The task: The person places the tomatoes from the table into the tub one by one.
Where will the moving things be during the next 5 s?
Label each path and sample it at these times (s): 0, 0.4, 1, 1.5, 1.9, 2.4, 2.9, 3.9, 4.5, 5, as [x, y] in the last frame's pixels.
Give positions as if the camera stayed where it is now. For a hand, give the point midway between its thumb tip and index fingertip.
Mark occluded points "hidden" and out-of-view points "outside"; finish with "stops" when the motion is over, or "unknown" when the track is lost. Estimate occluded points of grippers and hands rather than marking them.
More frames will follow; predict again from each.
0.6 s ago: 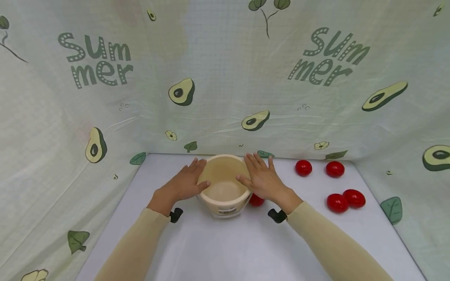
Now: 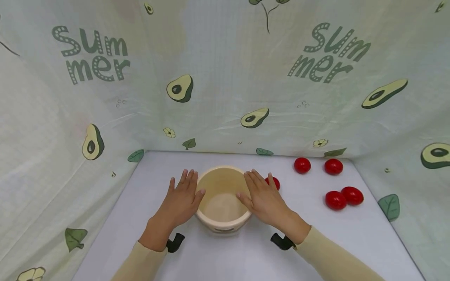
red tomato: [256, 195] [256, 195] [256, 195] [257, 189] [263, 166] [224, 197] [223, 200] [222, 217] stops
red tomato: [274, 184] [274, 184] [274, 184] [274, 184] [274, 184] [274, 184] [274, 184] [270, 185] [272, 181] [269, 170]
right hand: [243, 187] [250, 187] [261, 193] [260, 191] [269, 170] [227, 199] [226, 202] [275, 188] [278, 185] [275, 173]

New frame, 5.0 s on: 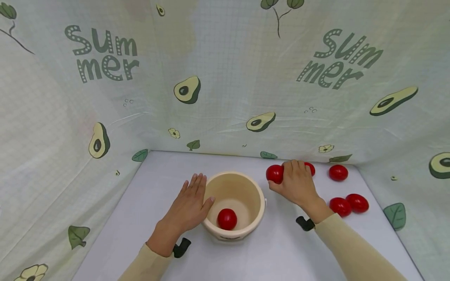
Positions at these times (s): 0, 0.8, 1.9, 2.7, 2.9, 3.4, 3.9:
red tomato: [275, 174] [235, 184] [234, 191] [220, 207] stops
right hand: [281, 177] [239, 186] [236, 194] [235, 192] [239, 188] [275, 171] [310, 169]

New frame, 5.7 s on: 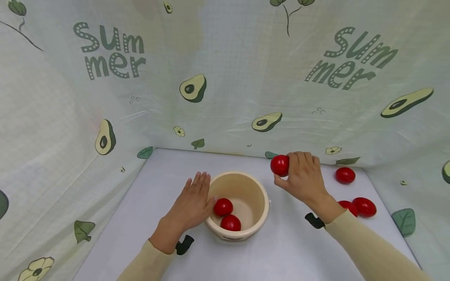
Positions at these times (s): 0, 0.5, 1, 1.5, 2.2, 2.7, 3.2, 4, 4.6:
red tomato: [280, 165] [247, 189] [245, 199] [244, 212] stops
red tomato: [347, 208] [347, 208] [347, 208] [347, 208] [347, 208] [345, 209] [344, 209] [330, 202] [296, 180]
right hand: [286, 169] [253, 192] [249, 202] [249, 201] [260, 193] [309, 191] [353, 214] [340, 208] [304, 185]

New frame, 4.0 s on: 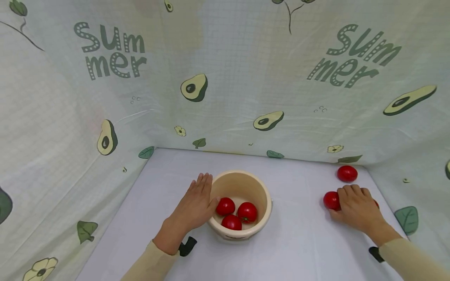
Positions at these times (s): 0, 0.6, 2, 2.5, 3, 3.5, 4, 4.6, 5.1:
red tomato: [333, 201] [298, 179] [243, 195] [243, 199] stops
red tomato: [376, 205] [376, 205] [376, 205] [376, 205] [376, 205] [376, 205] [376, 205] [365, 203] [351, 198]
right hand: [342, 207] [306, 184] [251, 190] [252, 190] [267, 183] [318, 182] [362, 202] [378, 215] [361, 208]

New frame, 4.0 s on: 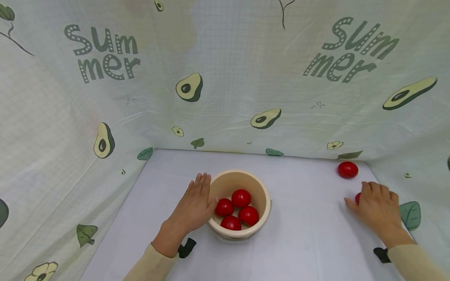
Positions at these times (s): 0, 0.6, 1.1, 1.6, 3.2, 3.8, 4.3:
red tomato: [359, 199] [364, 200] [350, 196] [316, 184] [242, 192] [232, 215] [232, 215]
right hand: [363, 198] [379, 211] [361, 204] [326, 189] [247, 194] [242, 196] [247, 192]

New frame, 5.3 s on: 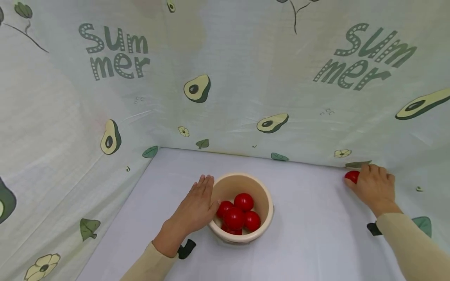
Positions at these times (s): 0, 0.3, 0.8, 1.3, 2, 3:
red tomato: [353, 178] [353, 178] [353, 179] [349, 180] [309, 166] [244, 191]
right hand: [362, 179] [364, 184] [364, 186] [359, 187] [317, 169] [249, 193]

